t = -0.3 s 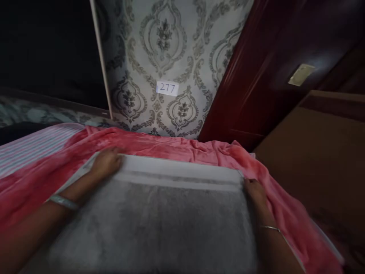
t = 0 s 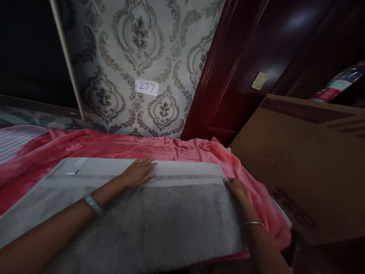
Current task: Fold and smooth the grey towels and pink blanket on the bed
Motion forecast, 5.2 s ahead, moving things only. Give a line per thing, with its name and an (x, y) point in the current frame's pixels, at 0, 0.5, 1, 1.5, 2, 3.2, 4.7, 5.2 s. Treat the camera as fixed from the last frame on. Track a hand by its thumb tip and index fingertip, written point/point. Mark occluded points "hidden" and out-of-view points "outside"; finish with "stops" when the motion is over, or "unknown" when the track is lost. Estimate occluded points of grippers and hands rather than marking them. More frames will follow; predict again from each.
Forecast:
left hand: (152, 175)/(155, 166) (154, 177)/(157, 166) (148, 176)/(148, 164) (75, 177)/(76, 165) (79, 198)/(86, 180) (83, 222)/(91, 200) (83, 171)/(84, 161) unknown
right hand: (225, 180)/(226, 184) (199, 171)/(202, 163) (200, 173)/(204, 166) (205, 178)/(207, 171) (223, 195)/(223, 187) (191, 209)/(190, 195) (203, 189)/(205, 178) (195, 173)/(197, 166)

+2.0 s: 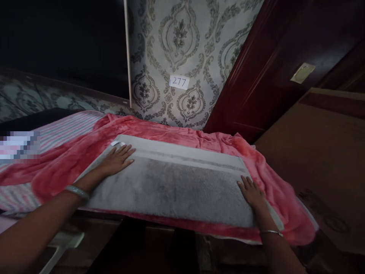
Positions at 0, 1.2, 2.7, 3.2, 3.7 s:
left hand: (129, 160)/(132, 150) (134, 174)/(136, 163) (132, 143)/(130, 137) unknown
right hand: (239, 182)/(241, 176) (209, 185)/(208, 176) (222, 172)/(224, 163) (215, 159)/(217, 154) (233, 162)/(234, 159)

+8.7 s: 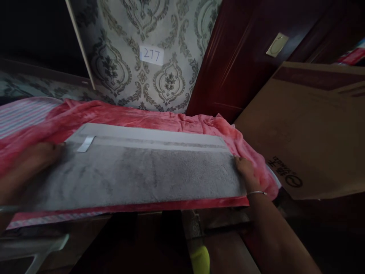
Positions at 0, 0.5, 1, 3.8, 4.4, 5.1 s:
grey towel with pale stripes: (148, 167) (147, 171) (152, 170) (175, 174) (180, 173) (192, 169)
right hand: (235, 156)/(236, 162) (233, 158)/(234, 162) (228, 151)/(229, 156) (170, 155)/(169, 151) (162, 155)/(163, 151) (197, 161)/(193, 153)

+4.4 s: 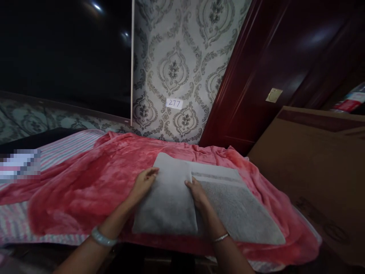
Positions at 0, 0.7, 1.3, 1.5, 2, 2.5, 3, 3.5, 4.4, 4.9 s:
grey towel with pale stripes: (200, 202) (210, 200) (208, 198) (207, 198) (208, 198) (208, 197) (199, 193) (186, 196) (198, 199) (200, 198)
left hand: (158, 175)/(159, 171) (160, 188)/(163, 181) (164, 189)/(165, 179) (164, 188)/(164, 179) (171, 187)/(164, 192) (166, 187)/(164, 190) (150, 175)/(155, 173) (130, 173)/(136, 168) (138, 179)/(140, 173) (141, 180)/(142, 175)
right hand: (183, 181)/(183, 178) (215, 192)/(210, 183) (216, 187)/(212, 180) (219, 189)/(219, 182) (222, 195)/(220, 188) (218, 196)/(215, 192) (176, 145)/(177, 139) (134, 165)/(140, 156) (191, 180)/(190, 186) (194, 181)/(191, 178)

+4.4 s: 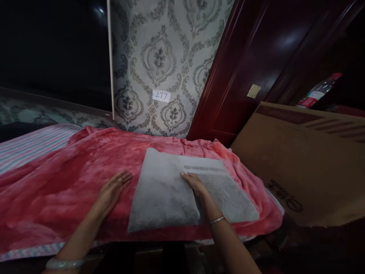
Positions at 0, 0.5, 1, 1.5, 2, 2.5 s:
left hand: (124, 178)/(126, 172) (127, 179)/(128, 173) (130, 179)/(130, 174) (138, 184)/(137, 178) (145, 192)/(143, 182) (146, 202)/(144, 190)
right hand: (179, 175)/(179, 180) (183, 175)/(180, 172) (185, 171)/(183, 169) unknown

